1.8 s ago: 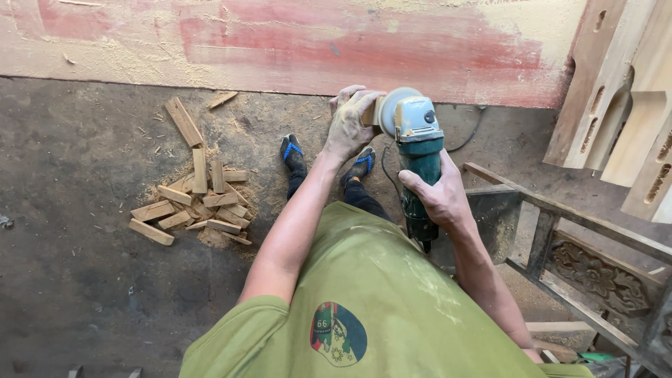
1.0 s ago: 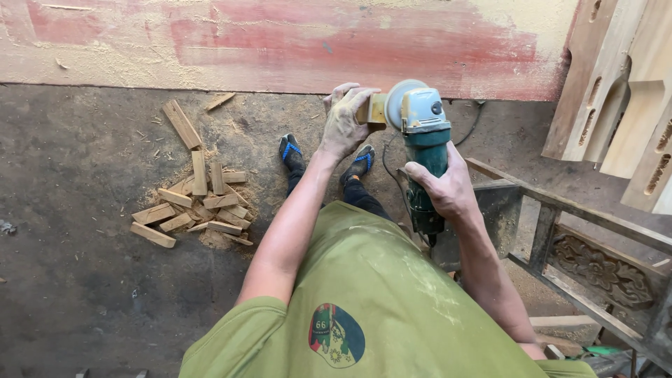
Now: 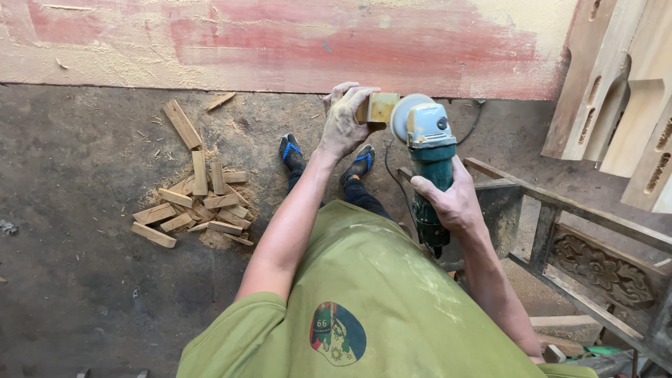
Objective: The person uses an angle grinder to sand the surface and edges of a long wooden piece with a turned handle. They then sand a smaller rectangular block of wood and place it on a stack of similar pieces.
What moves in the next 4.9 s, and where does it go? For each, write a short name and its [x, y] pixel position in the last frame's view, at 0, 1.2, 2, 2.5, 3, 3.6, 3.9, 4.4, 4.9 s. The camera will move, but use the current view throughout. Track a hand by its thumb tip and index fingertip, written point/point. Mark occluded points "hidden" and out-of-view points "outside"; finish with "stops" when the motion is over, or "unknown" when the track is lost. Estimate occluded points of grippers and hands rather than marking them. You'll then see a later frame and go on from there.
green angle grinder: [432, 168] [499, 192] [508, 184] [503, 184] [491, 181] [496, 187] [504, 194] [477, 200] [442, 189]
wooden post with turned end: [379, 109] [411, 94] [413, 80] [402, 76] [407, 94] [409, 95] [417, 100] [388, 119] [378, 114]
left hand: [389, 126]/[378, 92] outside outside outside outside outside [440, 104]/[439, 70] [423, 123]/[390, 98] [393, 134]/[378, 94]
right hand: [403, 179]/[419, 161] [476, 195]/[487, 187] [478, 183]/[490, 178] [474, 184]/[485, 181] [466, 180]/[478, 176] [471, 187]/[483, 180] [474, 193]/[484, 189] [447, 208]/[460, 195] [417, 202]/[431, 186]

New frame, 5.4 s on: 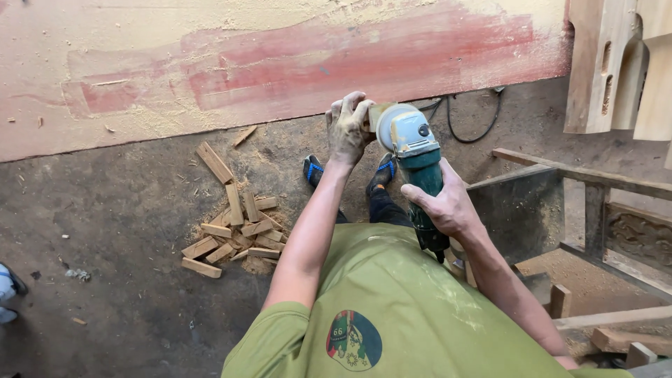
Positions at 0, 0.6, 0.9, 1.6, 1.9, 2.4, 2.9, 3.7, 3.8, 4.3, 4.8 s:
green angle grinder: [419, 170] [418, 168] [428, 168] [421, 169] [425, 168] [419, 167] [437, 167] [413, 166] [410, 164] [423, 166] [448, 164]
right hand: [398, 187]/[414, 172] [395, 186]/[410, 168] [403, 188]/[418, 172] [398, 186]/[414, 170] [401, 186]/[417, 168] [398, 185]/[414, 166] [411, 182]/[427, 166] [391, 186]/[407, 167] [391, 184]/[406, 164] [401, 184]/[418, 167] [423, 182]/[438, 164]

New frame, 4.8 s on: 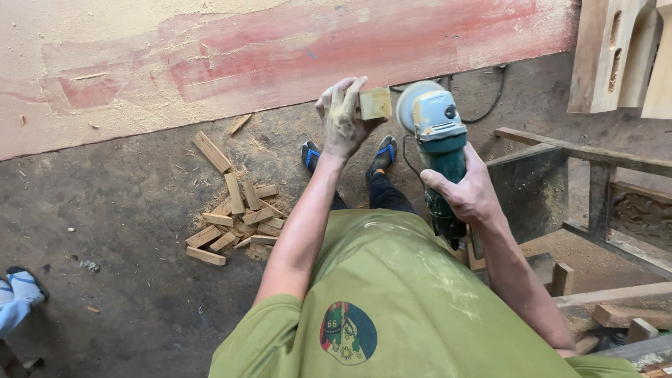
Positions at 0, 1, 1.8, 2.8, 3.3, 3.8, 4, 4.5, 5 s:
green angle grinder: [442, 153] [482, 171] [488, 172] [498, 180] [483, 50] outside outside outside outside
wooden post with turned end: [374, 104] [374, 106] [370, 100] [373, 101] [378, 126] [380, 126] [382, 122] [372, 115] [370, 90]
left hand: [387, 118]/[364, 79] [400, 20]/[370, 6] outside outside [384, 5]/outside [440, 27]/outside [447, 20]/outside [431, 16]/outside [393, 59]/[357, 49]
right hand: [416, 173]/[432, 154] [462, 186]/[477, 168] [478, 183]/[488, 170] [496, 190]/[504, 180] [507, 31]/[479, 51] outside outside outside outside

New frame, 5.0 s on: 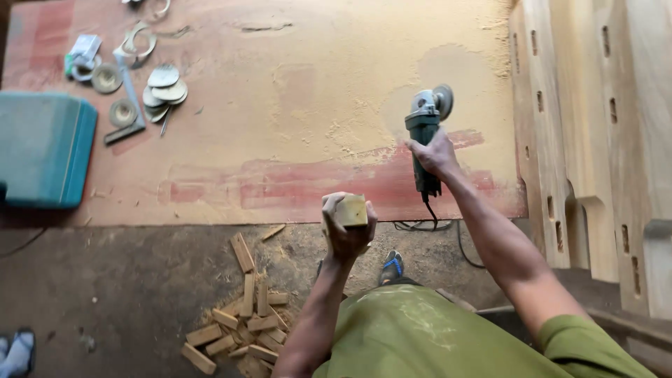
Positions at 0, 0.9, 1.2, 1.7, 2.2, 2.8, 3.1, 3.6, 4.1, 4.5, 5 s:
green angle grinder: [425, 136] [406, 111] [401, 113] [395, 116] stops
wooden post with turned end: [352, 218] [292, 308] [364, 186] [467, 297] [549, 345] [532, 196] [539, 133] [552, 104] stops
wooden post with turned end: [667, 115] [667, 115] [667, 115] [667, 115] [667, 115] [667, 115] [667, 115] [667, 115] [662, 109] outside outside
left hand: [368, 204]/[345, 196] [293, 330]/[247, 334] [345, 314]/[299, 265] outside/[421, 338] outside [535, 173]/[584, 179] [532, 110]/[579, 102] [552, 111]/[528, 89] [648, 104]/[629, 79] outside outside
right hand: [408, 143]/[420, 135] [392, 144]/[431, 120] [347, 293]/[350, 264] [558, 288]/[581, 287] outside [558, 364]/[583, 357] [548, 278]/[570, 274] [606, 226]/[624, 227] [657, 235]/outside outside outside

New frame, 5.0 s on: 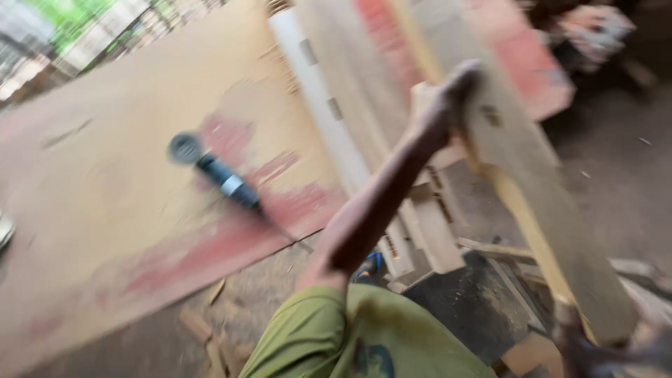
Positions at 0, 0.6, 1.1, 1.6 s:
wooden post with turned end: [491, 131] [263, 243] [176, 276] [161, 269]
left hand: [468, 69]/[463, 85] [142, 275]/[146, 279] [82, 312]/[51, 329] [118, 290]/[116, 273]
right hand: [552, 293]/[600, 285] [364, 266]/[369, 236] [212, 263]/[227, 259] [186, 222]/[212, 212]

